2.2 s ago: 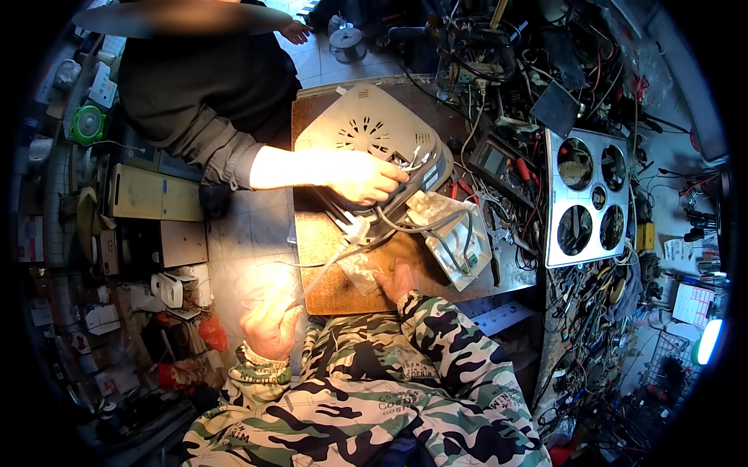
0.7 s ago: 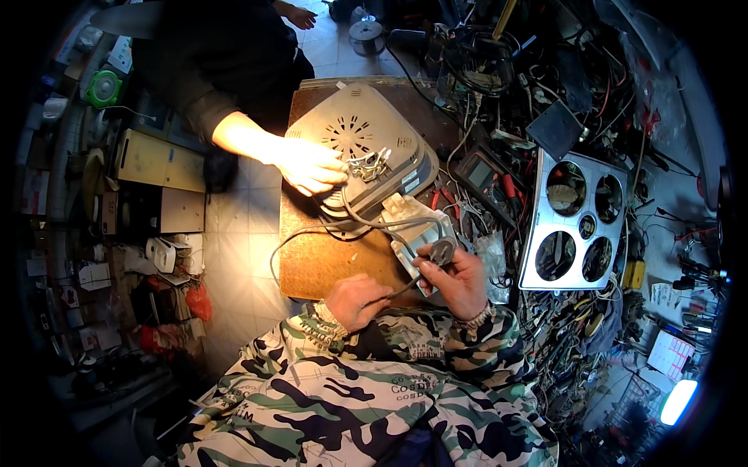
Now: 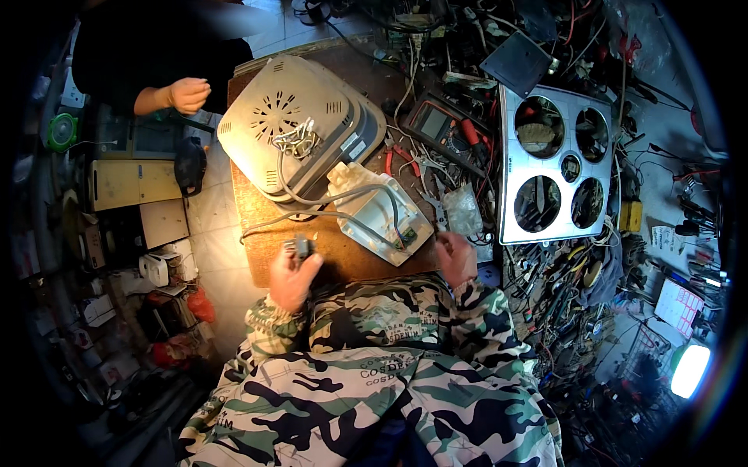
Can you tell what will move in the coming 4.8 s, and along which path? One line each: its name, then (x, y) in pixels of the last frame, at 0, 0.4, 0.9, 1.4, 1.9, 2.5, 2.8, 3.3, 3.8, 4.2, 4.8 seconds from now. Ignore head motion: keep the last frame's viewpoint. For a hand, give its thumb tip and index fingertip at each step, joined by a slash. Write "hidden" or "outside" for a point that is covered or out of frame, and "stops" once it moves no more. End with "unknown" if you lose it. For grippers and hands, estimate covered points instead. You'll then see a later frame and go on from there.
grey power plug with cord: (302, 248) (340, 241) (330, 255) (326, 260) (323, 262) (321, 262) (328, 258) (342, 261) (345, 260) (361, 263) (444, 199)
red and black digital multimeter: (444, 132) (444, 132) (444, 132) (444, 132) (437, 126) (441, 109) (434, 116) stops
red and black multimeter test probes with leads: (472, 137) (472, 137) (472, 137) (472, 137) (473, 139) (475, 142) (475, 144) (470, 163) (474, 173) (474, 178) (460, 174)
left hand: (318, 253)/(314, 248) (366, 246)/(363, 243) (342, 255)/(346, 244) (342, 260)/(339, 256) (341, 258)/(337, 258) (338, 260)/(336, 263) (347, 259)/(343, 258) (361, 261)/(356, 262) (362, 260)/(360, 258) (377, 262)/(373, 261) (459, 205)/(460, 195)
right hand: (434, 245)/(437, 234) (421, 223)/(419, 205) (457, 190)/(460, 182) (466, 156)/(476, 148) (442, 156)/(457, 103) (430, 112)/(474, 95) (478, 157)/(485, 150) (462, 162)/(462, 167) (457, 186)/(476, 185) (456, 187)/(465, 183) (460, 176)/(454, 177)

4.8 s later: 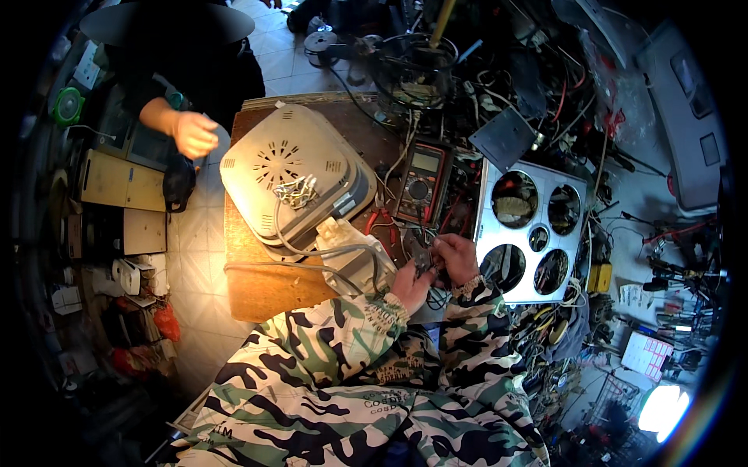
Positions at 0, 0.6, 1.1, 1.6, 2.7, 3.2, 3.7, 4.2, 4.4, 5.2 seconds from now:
grey power plug with cord: (421, 262) (412, 249) (414, 245) (413, 248) (425, 255) (429, 258) (415, 260) (400, 258) (400, 258) (421, 269)
red and black multimeter test probes with leads: (438, 239) (444, 252) (436, 262) (421, 294) (424, 287) (425, 291) (441, 310) (415, 276) (411, 266) (417, 279)
left hand: (434, 268)/(436, 258) (421, 257)/(423, 256) (427, 252)/(429, 254) (426, 255)/(427, 257) (436, 266)/(439, 263) (438, 268)/(441, 263) (428, 269)/(432, 268) (415, 264)/(418, 267) (411, 262)/(418, 265) (433, 277)/(436, 269)
right hand: (438, 241)/(432, 241) (463, 236)/(456, 244) (503, 311)/(501, 303) (428, 347)/(426, 340) (538, 240)/(539, 228) (448, 277)/(443, 252) (522, 265)/(517, 262) (454, 300)/(467, 270) (458, 253)/(463, 242) (441, 263)/(438, 259)

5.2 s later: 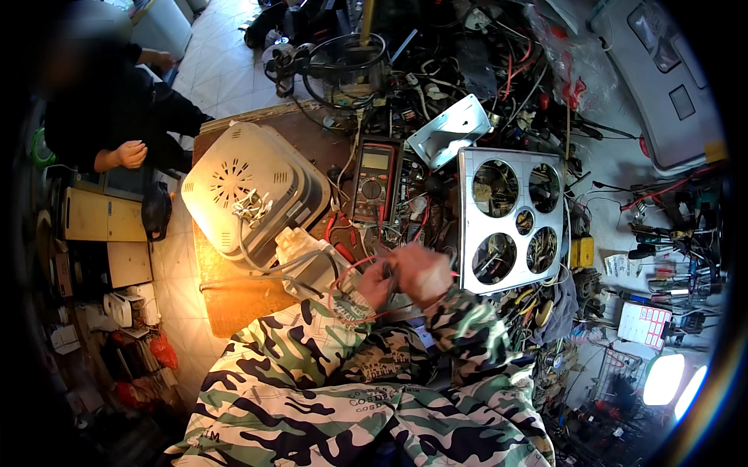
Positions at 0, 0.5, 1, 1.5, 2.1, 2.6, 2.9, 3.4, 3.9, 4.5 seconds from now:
grey power plug with cord: (387, 267) (405, 261) (399, 255) (395, 252) (374, 263) (369, 296) (365, 321) (331, 333) (337, 324) (260, 304)
red and black multimeter test probes with leads: (380, 278) (403, 276) (410, 259) (398, 249) (391, 275) (397, 264) (420, 303) (374, 308) (359, 321) (366, 347)
left hand: (399, 274)/(402, 265) (415, 270)/(422, 254) (409, 259)/(416, 253) (406, 257)/(404, 253) (384, 269)/(395, 269) (383, 305)/(380, 312) (372, 333)/(368, 334) (344, 337)/(353, 334) (337, 334)/(342, 324) (278, 305)/(283, 298)
right hand: (399, 259)/(395, 256) (413, 283)/(420, 261) (445, 264)/(446, 239) (458, 254)/(472, 220) (423, 296)/(412, 277) (483, 228)/(475, 242) (500, 211)/(488, 245) (432, 254)/(404, 268) (386, 279)/(373, 294) (373, 329)/(365, 333)

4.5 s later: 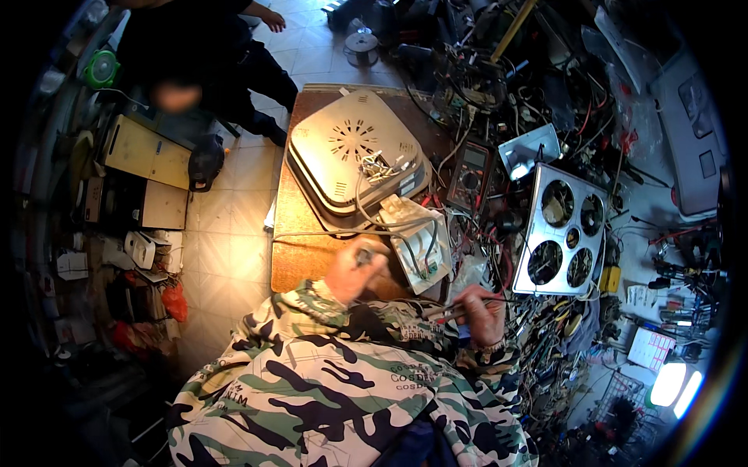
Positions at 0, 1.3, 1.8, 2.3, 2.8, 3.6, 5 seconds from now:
grey power plug with cord: (363, 257) (359, 270) (375, 268) (380, 277) (379, 282) (346, 280) (366, 276)
red and black multimeter test probes with leads: (456, 311) (454, 328) (452, 282) (420, 277) (421, 279) (383, 272) (402, 273)
left hand: (385, 259)/(386, 255) (376, 289)/(372, 261) (383, 281)/(385, 260) (388, 289)/(387, 266) (395, 290)/(394, 266) (358, 284)/(354, 265) (379, 282)/(377, 265)
right hand: (468, 293)/(456, 298) (444, 325)/(436, 326) (456, 275)/(444, 278) (433, 266)/(419, 265) (428, 267)/(414, 268) (463, 189)/(473, 178) (472, 272)/(472, 268)

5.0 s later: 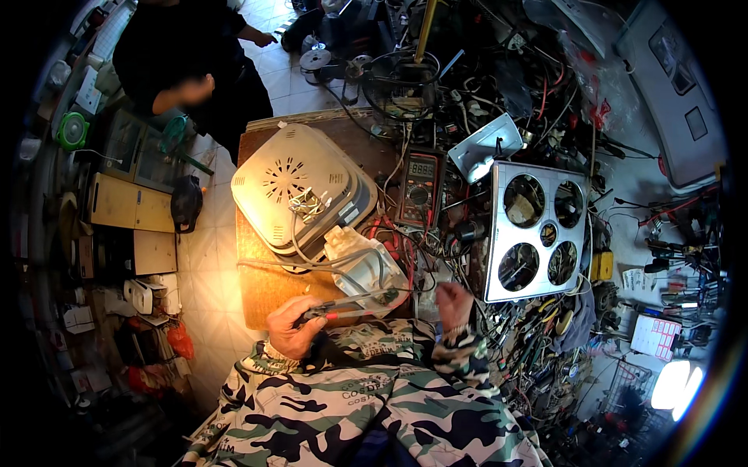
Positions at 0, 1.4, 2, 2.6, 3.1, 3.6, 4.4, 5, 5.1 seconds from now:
grey power plug with cord: (309, 315) (319, 309) (315, 311) (317, 310) (320, 306) stops
red and black multimeter test probes with leads: (345, 308) (359, 306) (355, 305) (357, 304) (359, 302) stops
left hand: (323, 319)/(318, 304) (332, 315)/(331, 299) (328, 315)/(325, 298) (331, 314)/(328, 297) (329, 311)/(328, 297) (336, 310)/(334, 295) stops
right hand: (437, 288)/(438, 284) (407, 280)/(415, 266) (403, 280)/(410, 268) (405, 281)/(409, 268) (406, 287)/(417, 270) (375, 291)/(358, 282) (370, 287)/(355, 288) stops

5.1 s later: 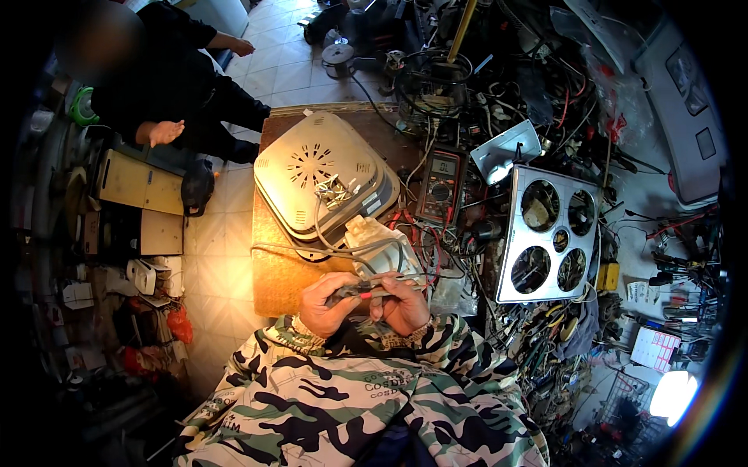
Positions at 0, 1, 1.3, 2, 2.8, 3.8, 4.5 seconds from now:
white plastic housing with green circuit board: (383, 252) (382, 260) (382, 261) (380, 263) (377, 267) (375, 269) (381, 267)
left hand: (356, 299)/(353, 281) (342, 297)/(340, 278) (346, 300)/(345, 282) (343, 298)/(342, 281) (348, 296)/(348, 278) (341, 292)/(341, 275) (340, 297)/(340, 278)
right hand: (390, 278)/(372, 278) (417, 273)/(428, 262) (421, 272)/(426, 261) (407, 268)/(405, 266) (413, 282)/(405, 277) (411, 285)/(408, 287) (419, 287)/(417, 282)

